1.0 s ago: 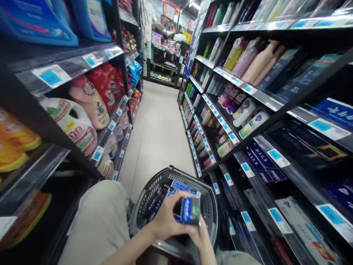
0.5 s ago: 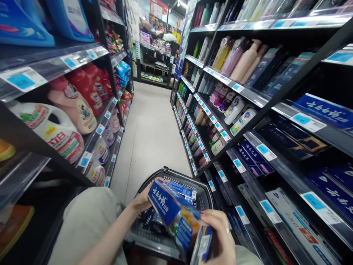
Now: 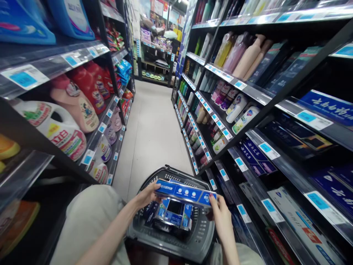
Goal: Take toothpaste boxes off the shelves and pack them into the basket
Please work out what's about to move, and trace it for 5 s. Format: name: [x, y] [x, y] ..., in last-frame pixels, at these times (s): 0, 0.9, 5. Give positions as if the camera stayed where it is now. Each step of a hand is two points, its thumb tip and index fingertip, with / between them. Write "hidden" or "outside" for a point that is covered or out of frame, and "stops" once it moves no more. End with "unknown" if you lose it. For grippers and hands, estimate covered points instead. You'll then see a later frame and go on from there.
blue toothpaste box: [185, 194] [178, 213] [172, 215]
left hand: [161, 185]/[167, 183] [159, 214]/[163, 204] [157, 196]/[157, 189]
right hand: [210, 196]/[210, 197] [193, 226]/[191, 215] unknown

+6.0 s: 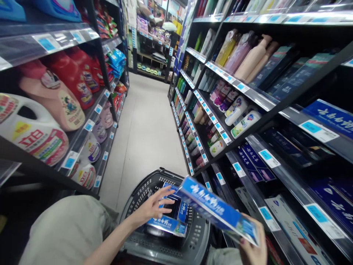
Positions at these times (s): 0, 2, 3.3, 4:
blue toothpaste box: [218, 209] [178, 219] [191, 211] [186, 209]
right hand: [245, 237]/[248, 219] [199, 220]/[191, 244] [185, 212]/[193, 212] [180, 212]/[190, 211]

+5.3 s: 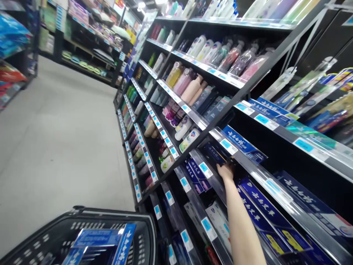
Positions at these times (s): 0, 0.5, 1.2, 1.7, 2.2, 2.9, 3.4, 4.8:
blue toothpaste box: hidden hidden [136, 256] outside outside outside outside [72, 264]

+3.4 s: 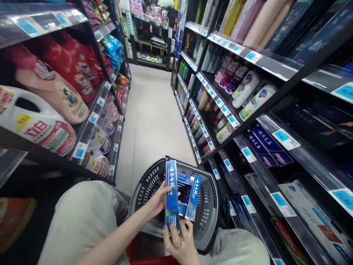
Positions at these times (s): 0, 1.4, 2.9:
blue toothpaste box: [181, 210] [196, 205] [174, 207]
blue toothpaste box: [172, 195] [171, 186] [171, 186]
right hand: [171, 230]/[162, 232] [187, 205]/[187, 198] [192, 212]/[188, 201]

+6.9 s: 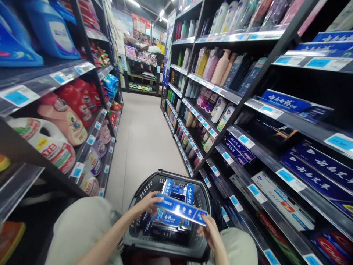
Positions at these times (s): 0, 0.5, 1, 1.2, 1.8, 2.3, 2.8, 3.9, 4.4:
blue toothpaste box: [189, 199] [189, 199] [189, 199] [189, 199] [189, 199] [189, 199] [189, 199] [197, 194] [196, 194]
blue toothpaste box: [181, 210] [175, 218] [179, 205] [179, 205] [181, 187] stops
left hand: [164, 199]/[164, 199] [163, 195]/[158, 214] [162, 192]/[161, 199] [160, 189]/[161, 192] [163, 189]/[165, 176] [165, 186]/[168, 179] [165, 186]/[169, 180] [168, 206]/[160, 202] [167, 206]/[160, 202]
right hand: [201, 215]/[199, 217] [200, 213]/[195, 231] [200, 211]/[199, 209] [196, 214]/[203, 205] [202, 201]/[203, 189] [198, 193]/[196, 185] [197, 195]/[195, 186] [186, 205]/[193, 205] [186, 206]/[193, 206]

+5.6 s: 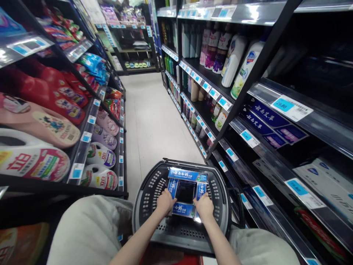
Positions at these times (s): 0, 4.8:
blue toothpaste box: [200, 197] [205, 205]

